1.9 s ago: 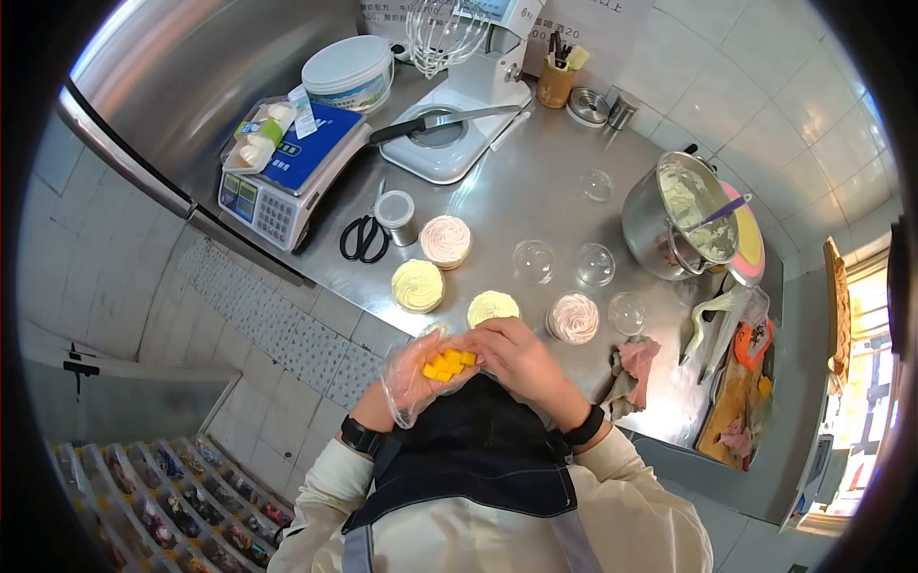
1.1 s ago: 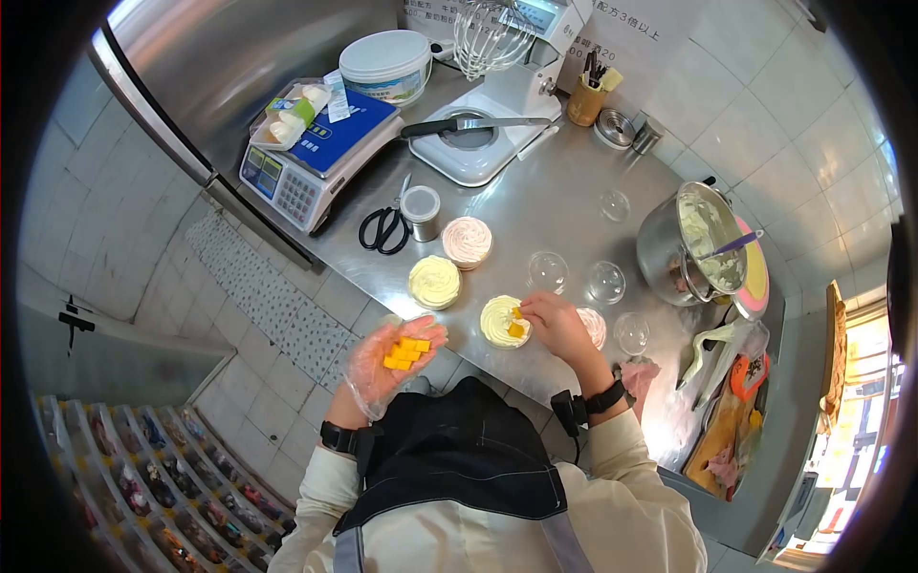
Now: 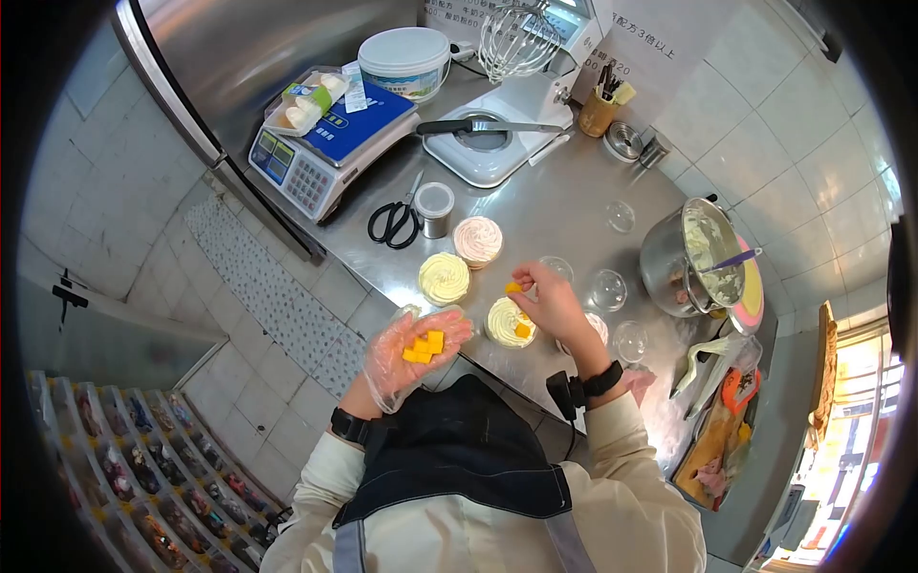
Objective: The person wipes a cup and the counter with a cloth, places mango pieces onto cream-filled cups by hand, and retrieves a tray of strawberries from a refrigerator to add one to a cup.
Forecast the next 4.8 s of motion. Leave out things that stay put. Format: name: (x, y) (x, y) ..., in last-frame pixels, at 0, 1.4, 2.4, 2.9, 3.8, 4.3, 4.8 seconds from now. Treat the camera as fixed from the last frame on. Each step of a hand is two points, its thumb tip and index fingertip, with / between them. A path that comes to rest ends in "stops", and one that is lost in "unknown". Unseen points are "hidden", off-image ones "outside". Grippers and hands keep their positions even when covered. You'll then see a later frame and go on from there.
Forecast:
handful of mango cubes: (425, 347) (430, 357) (414, 356) (419, 349) (386, 348) (382, 342) (396, 340)
left hand: (410, 310)/(456, 314) (411, 314)/(458, 320) (403, 318)/(444, 318) (385, 304)/(442, 306) (360, 306)/(414, 300) (356, 302)/(405, 293) (369, 300)/(420, 292)
right hand: (513, 295)/(515, 281) (457, 356)/(437, 340) (504, 328)/(508, 324) (447, 352)/(436, 327) (458, 290)/(460, 278) (454, 294)/(455, 288) (407, 343)/(393, 325)

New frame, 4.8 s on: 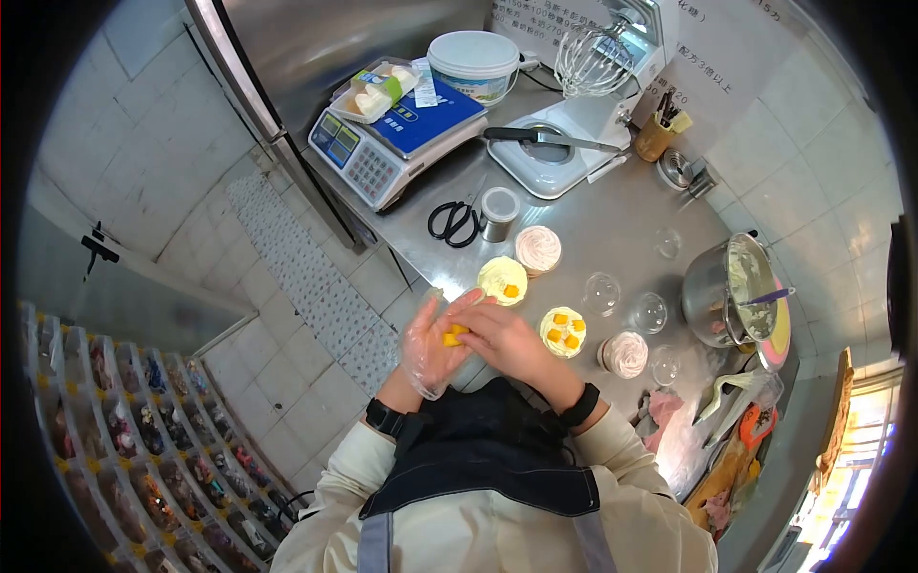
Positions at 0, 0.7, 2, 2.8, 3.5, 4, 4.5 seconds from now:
handful of mango cubes: (455, 335) (463, 347) (443, 334) (441, 324) (437, 327) (426, 328) (429, 324)
left hand: (434, 293)/(484, 292) (442, 301)/(489, 305) (412, 289)/(466, 280) (423, 298)/(460, 289) (416, 297)/(458, 290) (406, 298)/(447, 289) (402, 292)/(447, 285)
right hand: (467, 340)/(457, 321) (486, 314)/(488, 298) (462, 341)/(449, 324) (471, 321)/(459, 297) (489, 280)/(489, 264) (497, 265)/(497, 259) (488, 267)/(486, 259)

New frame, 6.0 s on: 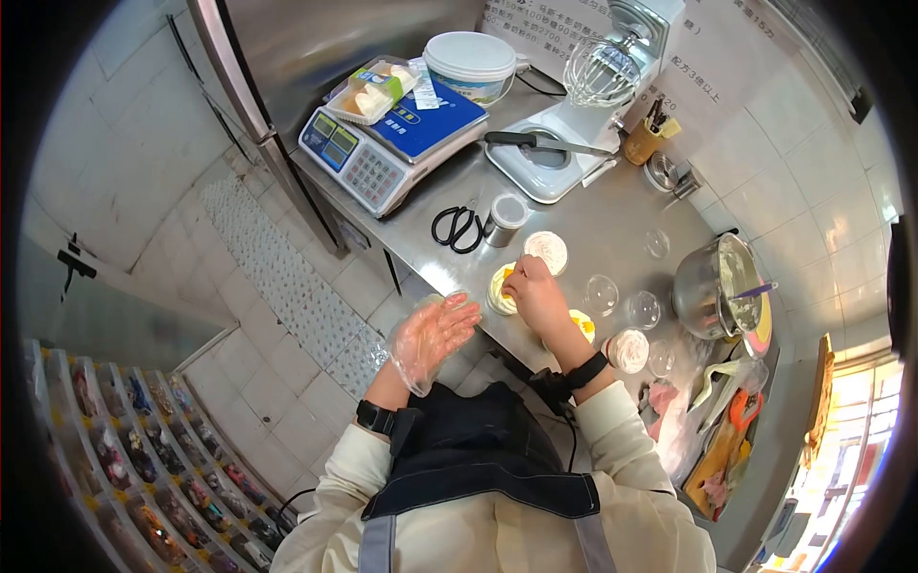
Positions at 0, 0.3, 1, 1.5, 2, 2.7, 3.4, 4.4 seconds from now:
clear plastic dome lid: (601, 295) (601, 295) (601, 295) (601, 295) (601, 295) (601, 295) (601, 295) (606, 332)
left hand: (436, 301)/(466, 297) (496, 323)/(530, 320) (654, 421)/(653, 436) (647, 417)/(644, 409) (598, 421)/(592, 420) (485, 363)/(485, 366) (519, 356)/(520, 345) (547, 362)/(545, 320)
right hand: (509, 290)/(512, 282) (558, 334)/(565, 317) (673, 451)/(682, 453) (739, 472)/(742, 473) (635, 423)/(643, 413) (650, 419)/(666, 404) (582, 365)/(603, 339) (597, 351)/(635, 309)

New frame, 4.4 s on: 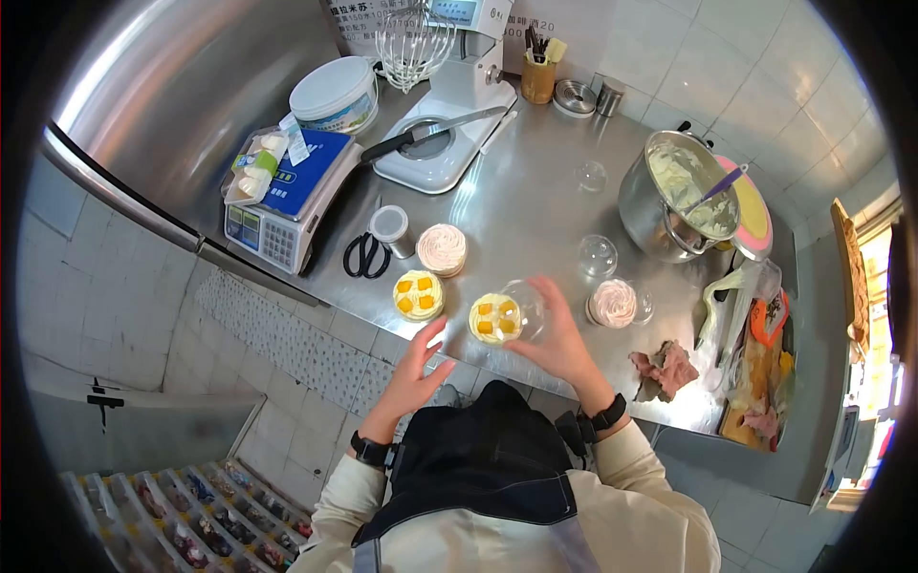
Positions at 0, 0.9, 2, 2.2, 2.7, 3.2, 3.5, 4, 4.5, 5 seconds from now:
yellow cream cup: (495, 318) (495, 319) (498, 318) (498, 319) (498, 320) (500, 319) (503, 326) (503, 323) (501, 320) (502, 335)
clear plastic dome lid: (522, 309) (495, 316) (498, 315) (498, 316) (499, 317) (500, 317) (503, 324) (503, 321) (501, 318) (502, 334)
left hand: (455, 365)/(444, 321) (505, 347)/(473, 281) (512, 344)/(472, 279) (514, 344)/(472, 281) (514, 346)/(475, 281) (512, 348)/(469, 278) (492, 344)/(453, 298) (516, 349)/(484, 292) (503, 348)/(485, 284) (505, 365)/(494, 310)
right hand: (513, 335)/(546, 272) (505, 351)/(512, 291) (521, 297)/(513, 302) (520, 293)/(508, 298) (525, 306)/(518, 300) (519, 299)/(513, 301) (536, 324)/(532, 315) (528, 305)/(521, 306) (520, 295)/(513, 299) (524, 309)/(516, 302)

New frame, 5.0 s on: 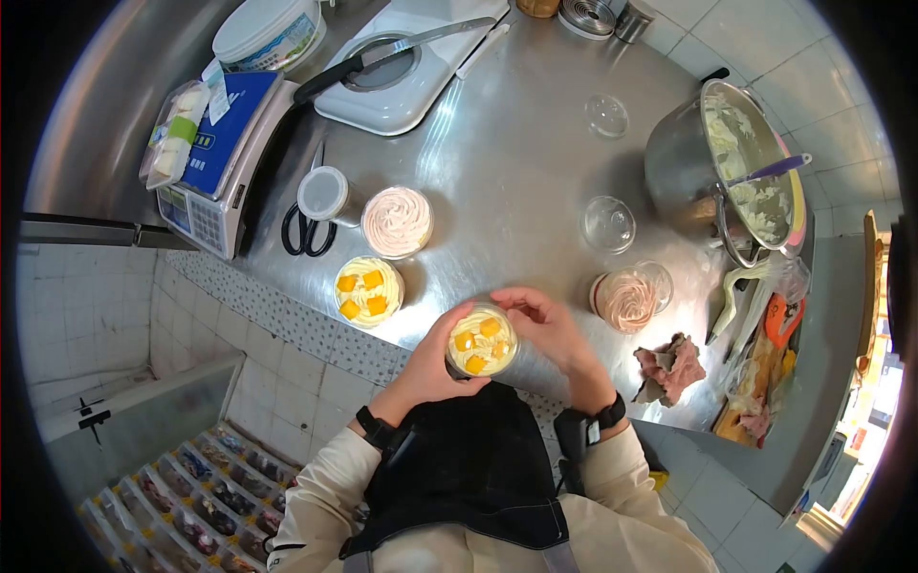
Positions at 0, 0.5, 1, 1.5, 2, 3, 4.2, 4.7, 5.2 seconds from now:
yellow cream cup: (480, 342) (490, 338) (504, 310) stops
yellow cream cup: (369, 291) (369, 291) (369, 291) (369, 291) (369, 291) (369, 291) (376, 290) (382, 292) (390, 294)
clear plastic dome lid: (480, 341) (489, 336) (505, 310) stops
clear plastic dome lid: (607, 116) (607, 116) (607, 116) hidden hidden (366, 299) (382, 286) (387, 290) (393, 292)
left hand: (484, 380)/(471, 307) (484, 373)/(489, 293) (398, 392)/(400, 358) (381, 406)/(385, 376) (272, 369)/(276, 347) (294, 336)/(271, 254) (368, 336)/(343, 239) (374, 337)/(354, 242) (370, 338)/(362, 246)
right hand: (511, 308)/(501, 296) (505, 306)/(500, 297) (657, 329)/(640, 300) (573, 126)/(565, 103) (579, 121)/(619, 112) (352, 352)/(347, 275) (365, 328)/(370, 271) (368, 336)/(376, 272) (408, 301)/(409, 280)

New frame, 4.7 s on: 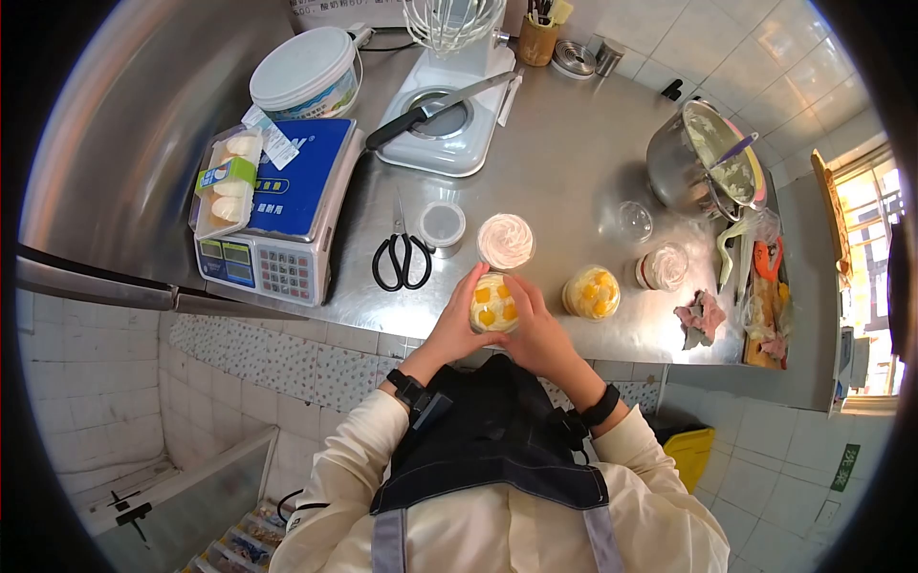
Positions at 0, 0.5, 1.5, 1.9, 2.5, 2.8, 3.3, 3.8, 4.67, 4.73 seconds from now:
yellow cream cup: (495, 304) (493, 307) (487, 308) (486, 305) (472, 306) (485, 311) (487, 309) stops
left hand: (508, 338)/(479, 260) (501, 340)/(483, 264) (493, 341)/(483, 270) (494, 338)/(481, 272) (485, 338)/(454, 278) (494, 342)/(467, 281) (499, 343)/(467, 279) (439, 420)/(426, 412) (497, 517)/(489, 510) (487, 523)/(482, 513)
right hand: (503, 337)/(511, 278) (525, 303)/(517, 288) (518, 319)/(511, 303) (510, 320)/(509, 298) (560, 363)/(550, 342) (514, 312)/(503, 288) (516, 312)/(505, 291) (595, 428)/(581, 420) (579, 349)/(575, 345) (589, 332)/(588, 332)

